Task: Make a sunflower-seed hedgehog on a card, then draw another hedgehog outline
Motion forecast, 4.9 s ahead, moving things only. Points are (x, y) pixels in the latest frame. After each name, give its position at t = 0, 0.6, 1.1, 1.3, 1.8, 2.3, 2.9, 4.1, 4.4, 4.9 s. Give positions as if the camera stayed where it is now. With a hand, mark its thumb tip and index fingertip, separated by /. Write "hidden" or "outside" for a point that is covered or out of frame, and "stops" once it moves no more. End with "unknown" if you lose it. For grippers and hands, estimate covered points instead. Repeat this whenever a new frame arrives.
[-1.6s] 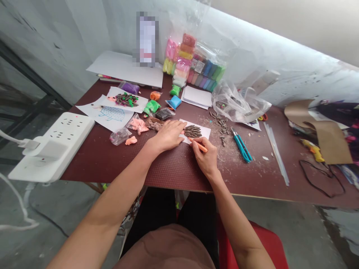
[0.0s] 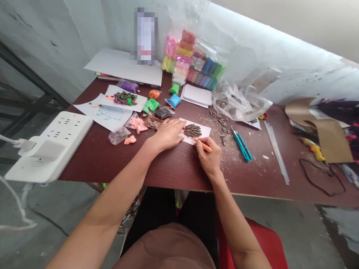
orange craft knife: (205, 146) (207, 146) (209, 147) (215, 147) (218, 140) (217, 136) stops
small pink clay scrap: (195, 140) (196, 140) (195, 141) hidden hidden hidden hidden (163, 147) stops
left hand: (181, 135)/(187, 124) (181, 135)/(187, 124) (182, 136)/(188, 124) (181, 136)/(187, 124) (181, 136)/(186, 128) (182, 136)/(187, 126) (182, 136)/(187, 123) (166, 114)/(176, 110) (156, 99)/(162, 94) (149, 97)/(155, 92)
right hand: (198, 140)/(196, 144) (200, 140)/(198, 144) (202, 141)/(200, 147) (207, 141)/(205, 146) (222, 141)/(216, 132) (201, 144)/(201, 145) (201, 143)/(202, 145) (182, 142)/(181, 146) (167, 144)/(167, 147) (163, 122)/(166, 125)

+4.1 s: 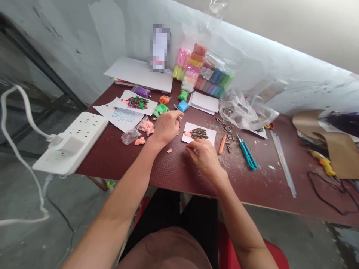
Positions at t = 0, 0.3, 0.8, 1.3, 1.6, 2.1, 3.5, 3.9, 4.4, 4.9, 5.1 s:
small bag of brown clay: (165, 128) (165, 128) (164, 130) (174, 122) (177, 121) (177, 119) (178, 124) (176, 125) (175, 128) (174, 128) hidden
small piece of brown clay: hidden hidden hidden hidden (188, 121) (186, 126) (183, 127) (181, 124) (182, 128) (193, 137) (191, 136)
left hand: (174, 119)/(184, 116) (166, 105)/(173, 100) (160, 103)/(165, 99) (180, 113)/(180, 114) (178, 116)/(179, 112) (180, 121)/(179, 116) (182, 125)/(182, 122) (185, 124)/(181, 119) (174, 132)/(176, 129) (177, 128)/(180, 125) (194, 130)/(190, 137)
right hand: (188, 147)/(187, 150) (174, 147)/(173, 150) (171, 126)/(173, 129) (180, 121)/(184, 123) (188, 119)/(187, 124) (183, 125)/(185, 129) (181, 128)/(181, 130) (179, 126)/(178, 128) (182, 128)/(181, 130) (192, 138)/(193, 139) (191, 138)/(191, 136)

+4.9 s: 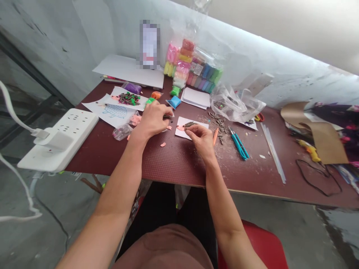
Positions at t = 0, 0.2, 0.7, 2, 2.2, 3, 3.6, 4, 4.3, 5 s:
small bag of brown clay: (167, 121) hidden hidden (151, 123) stops
left hand: (170, 122)/(173, 119) (186, 122)/(182, 129) (187, 129)/(185, 128) (190, 124)/(188, 128) (193, 128)/(189, 131) (193, 130)/(190, 134) (192, 132)/(189, 135) stops
right hand: (185, 131)/(186, 132) (184, 130)/(184, 129) (185, 129)/(185, 129) (188, 127)/(186, 125) (188, 127)/(189, 127) (190, 126)/(190, 127) (191, 125)/(190, 128) (193, 124)/(190, 126) (192, 127)/(191, 128) (193, 128)/(191, 130)

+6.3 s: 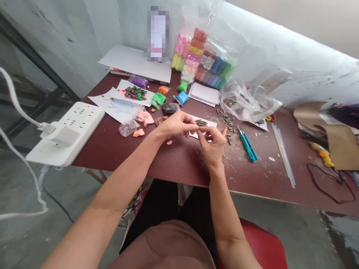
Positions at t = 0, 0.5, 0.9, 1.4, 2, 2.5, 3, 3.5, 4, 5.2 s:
left hand: (201, 129)/(197, 132) (199, 122)/(198, 128) (202, 126)/(198, 132) (202, 124)/(200, 126) (202, 126)/(199, 128) (189, 131)/(192, 134) (188, 131)/(191, 134) (188, 131)/(191, 134) stops
right hand: (198, 130)/(197, 131) (204, 128)/(201, 129) (195, 128)/(198, 135) (195, 127)/(199, 130) (199, 126)/(197, 131) (199, 133)/(198, 137) (197, 132)/(196, 135) (198, 134)/(196, 133) (198, 135)/(195, 133) (200, 137)/(195, 133)

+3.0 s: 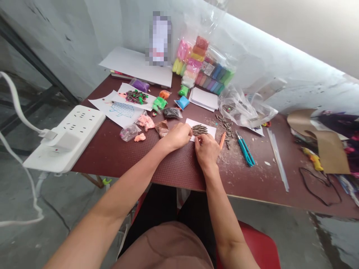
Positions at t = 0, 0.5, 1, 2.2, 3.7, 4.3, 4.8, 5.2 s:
right hand: (197, 137)/(196, 140) (198, 139)/(195, 138) (198, 140)/(194, 138) (200, 142)/(194, 138) (197, 142)/(194, 141) (199, 141)/(197, 142) (200, 144)/(195, 137) (201, 144)/(195, 138)

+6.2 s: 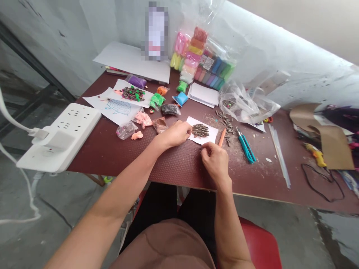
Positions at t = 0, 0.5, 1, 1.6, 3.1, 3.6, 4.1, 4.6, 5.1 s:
left hand: (186, 133)/(189, 138) (197, 132)/(198, 135) (198, 131)/(199, 133) (198, 131)/(200, 136) (189, 133)/(192, 136) (189, 133)/(192, 135) (191, 137)/(199, 139) stops
right hand: (205, 148)/(201, 147) (202, 137)/(199, 139) (194, 136)/(193, 138) (198, 135)/(196, 138) (202, 135)/(200, 139) (200, 136)/(198, 140) (201, 139)/(197, 139) (204, 143)/(197, 138) (206, 143)/(198, 136)

